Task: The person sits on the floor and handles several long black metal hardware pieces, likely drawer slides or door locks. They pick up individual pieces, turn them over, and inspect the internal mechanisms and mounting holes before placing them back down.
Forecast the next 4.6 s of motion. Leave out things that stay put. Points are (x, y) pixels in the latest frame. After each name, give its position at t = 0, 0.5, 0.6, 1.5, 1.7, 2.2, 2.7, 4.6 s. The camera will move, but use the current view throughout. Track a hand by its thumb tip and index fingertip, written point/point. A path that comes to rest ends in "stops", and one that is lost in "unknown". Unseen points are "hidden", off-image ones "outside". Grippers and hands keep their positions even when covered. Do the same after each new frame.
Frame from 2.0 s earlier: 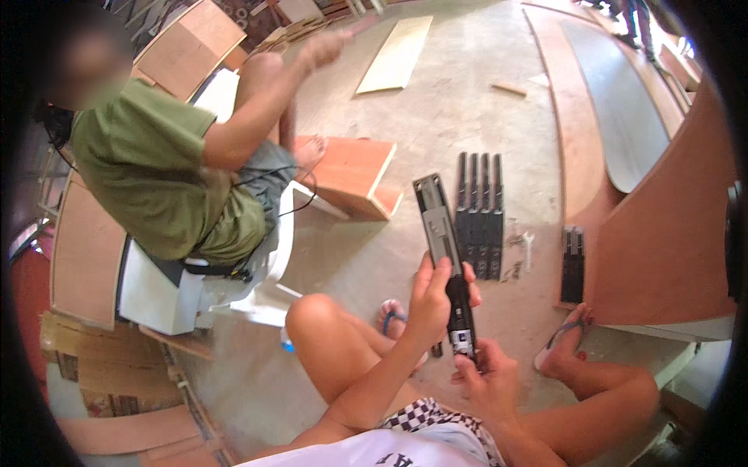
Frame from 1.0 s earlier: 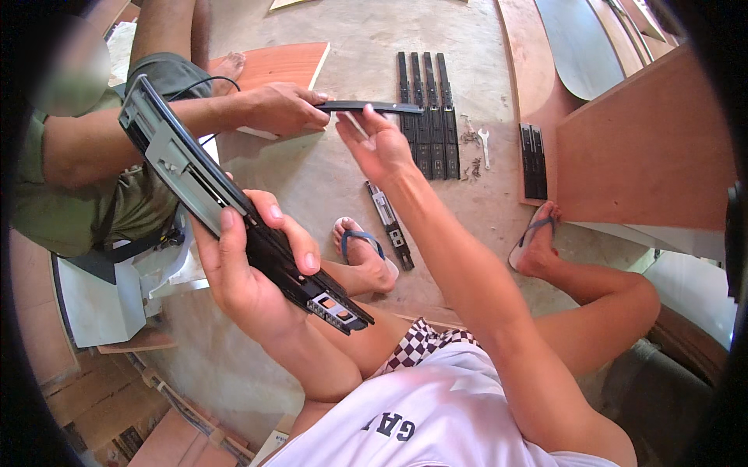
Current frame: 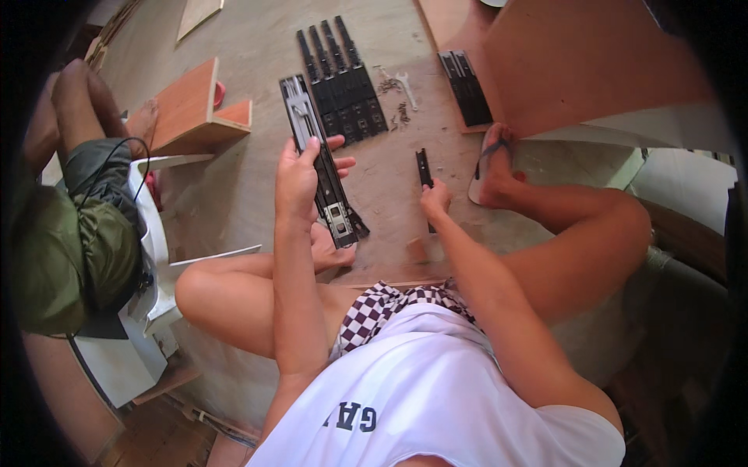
black drawer slide with grey mechanism: (318, 163) (362, 184) (364, 182) (338, 110) (342, 116) (265, 107) (231, 121) (257, 146)
flat black inner slide rail: (427, 187) (454, 183) (452, 177) (494, 108) (498, 111) (381, 103) (317, 176) (330, 211)
left hand: (312, 136)/(321, 133) (363, 171)/(367, 173) (363, 166)/(368, 168) (322, 94)/(344, 74) (344, 120)/(345, 79) (253, 102)/(257, 78) (202, 128)/(217, 93) (295, 149)/(248, 113)
right hand: (425, 183)/(429, 181) (440, 169)/(437, 176) (445, 156)/(436, 163) (487, 76)/outside (501, 71)/(512, 16) (452, 140)/(440, 111) (420, 193)/(412, 176) (434, 210)/(385, 231)

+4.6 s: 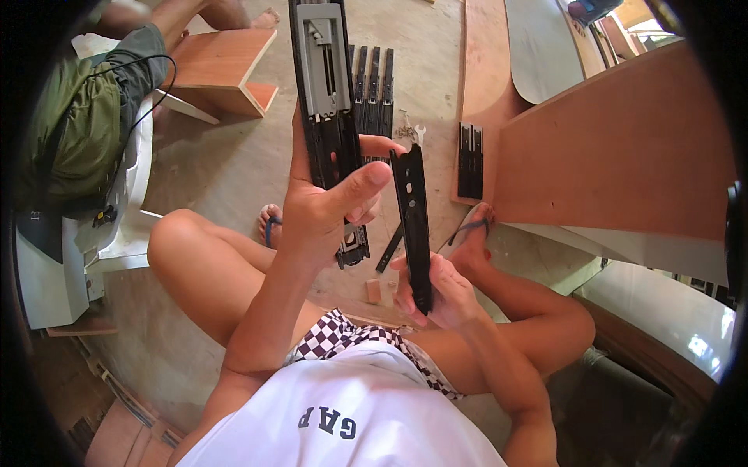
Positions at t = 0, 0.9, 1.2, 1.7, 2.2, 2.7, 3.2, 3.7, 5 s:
black drawer slide with grey mechanism: (333, 134) (347, 144) (354, 135) (363, 134) (373, 148) (327, 122) (310, 108) (295, 119) (280, 101)
flat black inner slide rail: (413, 228) (413, 241) (409, 228) (414, 225) (418, 204) (389, 179) (410, 178) (426, 164) (366, 228)
left hand: (377, 158)/(333, 99) (385, 151)/(358, 120) (390, 145)/(366, 116) (388, 145)/(371, 118) (414, 165)/(386, 124) (369, 136)/(341, 113) (353, 160)/(351, 109) (317, 120)/(304, 100) (243, 88)/(274, 61)
right hand: (442, 257)/(388, 261) (441, 252)/(376, 262) (426, 251)/(386, 241) (420, 269)/(401, 242) (421, 225)/(412, 205) (398, 235)/(403, 193) (425, 201)/(432, 177) (428, 210)/(435, 180) (389, 277)/(377, 213)

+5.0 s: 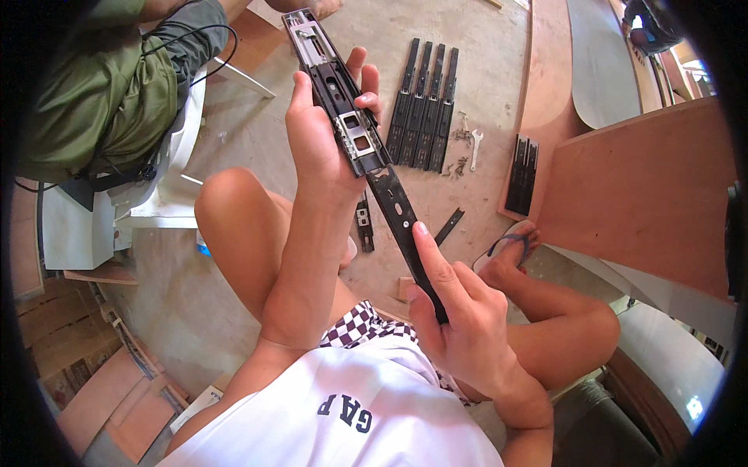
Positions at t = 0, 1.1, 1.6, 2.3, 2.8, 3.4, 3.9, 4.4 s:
black drawer slide with grey mechanism: (335, 93) (329, 109) (334, 102) (377, 111) (385, 110) (400, 118) (386, 122) (404, 138)
flat black inner slide rail: (407, 239) (405, 239) (402, 236) (412, 221) (416, 216) (425, 195) (399, 192) (416, 162)
left hand: (298, 76)/(333, 52) (294, 89)/(331, 73) (297, 79)/(332, 59) (337, 84)/(390, 78) (342, 87)/(401, 89) (363, 104)/(407, 91) (361, 92)/(404, 85) (382, 101)/(429, 95)
right hand: (421, 291)/(421, 228) (419, 292)/(418, 225) (419, 289)/(415, 224) (414, 272)/(419, 210) (407, 267)/(420, 203) (408, 250)/(435, 186) (405, 307)/(401, 246) (407, 267)/(416, 210)

